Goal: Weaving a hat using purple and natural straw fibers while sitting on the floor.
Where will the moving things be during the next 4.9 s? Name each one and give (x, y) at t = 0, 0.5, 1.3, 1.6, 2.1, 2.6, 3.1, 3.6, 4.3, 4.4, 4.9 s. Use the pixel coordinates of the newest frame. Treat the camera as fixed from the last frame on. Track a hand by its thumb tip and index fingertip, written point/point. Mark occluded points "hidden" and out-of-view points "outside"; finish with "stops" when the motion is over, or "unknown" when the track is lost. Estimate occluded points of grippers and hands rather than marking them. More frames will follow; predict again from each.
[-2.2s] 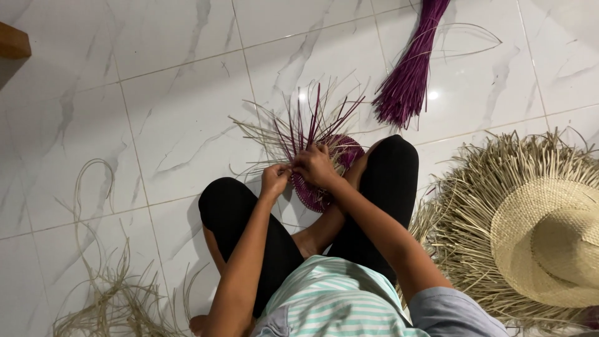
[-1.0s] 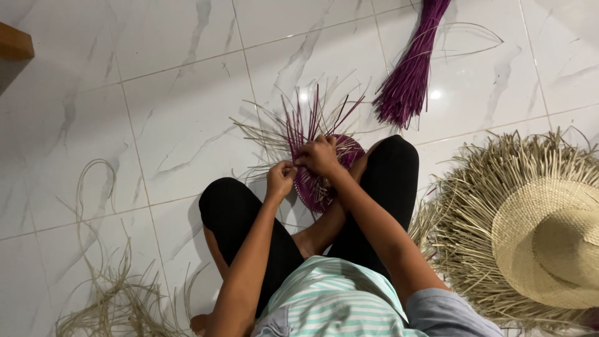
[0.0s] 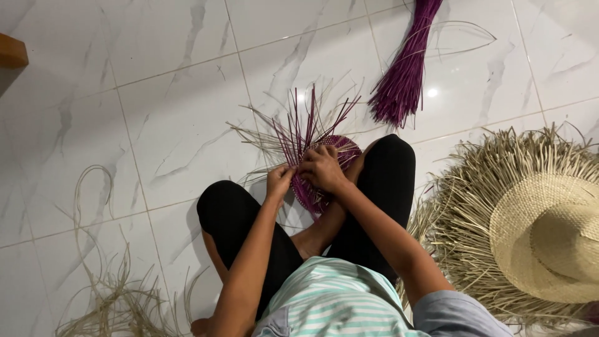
right hand: (301, 178)/(305, 172) (303, 169)/(306, 166) (290, 166)/(293, 163) (289, 168)/(294, 164) (296, 176)/(298, 171) (290, 160)/(295, 159) (289, 173)/(292, 174) (299, 165)/(303, 165) (315, 144)/(316, 144) (297, 158)/(302, 158) (292, 165)/(299, 164)

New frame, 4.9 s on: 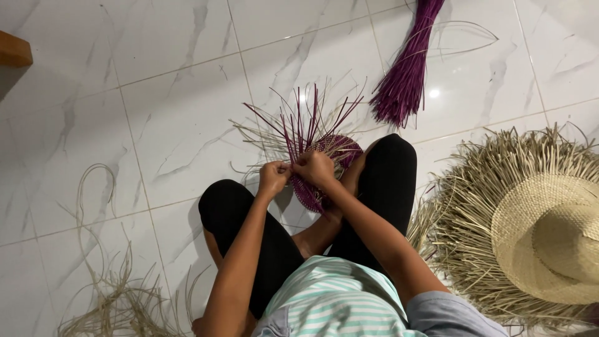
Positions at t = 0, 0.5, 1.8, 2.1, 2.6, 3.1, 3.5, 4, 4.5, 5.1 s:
right hand: (292, 167)/(299, 166) (307, 162)/(312, 159) (295, 175)/(300, 171) (292, 168)/(301, 162) (294, 166)/(299, 168) (294, 162)/(299, 161) (295, 168)/(303, 162) (295, 161)/(302, 158) (300, 174)/(304, 172) (299, 166)/(303, 161)

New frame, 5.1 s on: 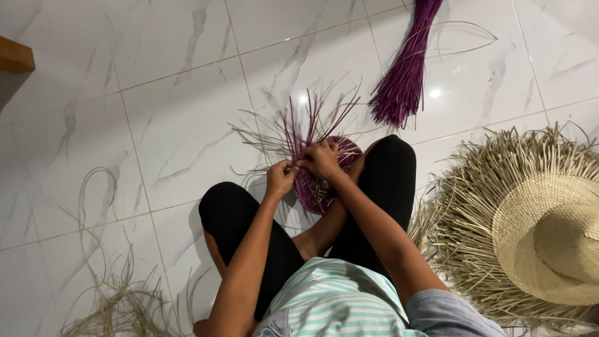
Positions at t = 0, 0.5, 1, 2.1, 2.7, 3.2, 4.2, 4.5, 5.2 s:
left hand: (296, 170)/(295, 168) (299, 171)/(295, 168) (294, 170)/(292, 169) (290, 171)/(289, 168) (290, 170)/(290, 170) (285, 165)/(287, 167) (287, 167)/(287, 168) stops
right hand: (299, 166)/(303, 160) (303, 168)/(304, 165) (296, 169)/(296, 166) (291, 160)/(297, 156) (293, 167)/(297, 164) (294, 170)/(299, 170) (328, 147)/(333, 143) (316, 136)/(315, 128) (292, 161)/(300, 162)

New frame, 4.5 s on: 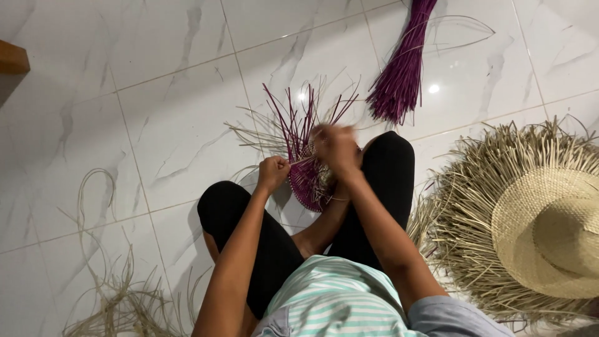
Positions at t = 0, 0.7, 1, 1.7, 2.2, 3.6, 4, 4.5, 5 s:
right hand: (313, 135)/(313, 127) (290, 161)/(298, 162) (295, 163)/(301, 164) (300, 172)/(298, 162) (290, 162)/(299, 158) (295, 160)/(300, 154) (298, 170)/(303, 166) (296, 162)/(303, 156) (302, 165)/(302, 162)

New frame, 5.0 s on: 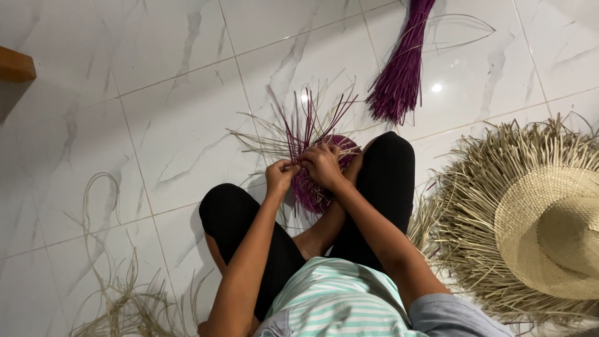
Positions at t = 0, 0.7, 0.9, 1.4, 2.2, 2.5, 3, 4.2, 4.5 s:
left hand: (298, 169)/(295, 166) (286, 164)/(284, 167) (286, 165)/(284, 167) (291, 167)/(289, 167) (289, 167)/(290, 166) (287, 165)/(289, 165) (290, 167)/(290, 168) stops
right hand: (302, 165)/(302, 162) (264, 183)/(264, 184) (269, 178)/(268, 179) (290, 154)/(295, 153) (292, 156)/(295, 154) (296, 175)/(298, 168) (294, 155)/(299, 152) (328, 145)/(328, 146) (359, 114)/(362, 107)

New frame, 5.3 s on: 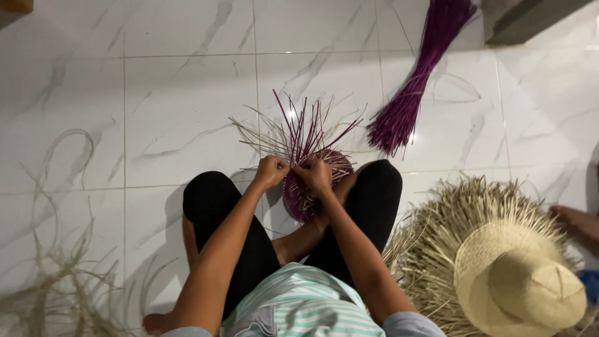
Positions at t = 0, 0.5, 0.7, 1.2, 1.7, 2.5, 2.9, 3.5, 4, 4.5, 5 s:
right hand: (292, 168)/(301, 171) (320, 163)/(327, 162) (311, 163)/(315, 160) (295, 171)/(298, 167) (299, 169)/(301, 166) (294, 158)/(298, 156) (291, 164)/(296, 163) (293, 165)/(297, 164) (287, 177)/(286, 174) (293, 164)/(297, 161) (291, 175)/(292, 173)

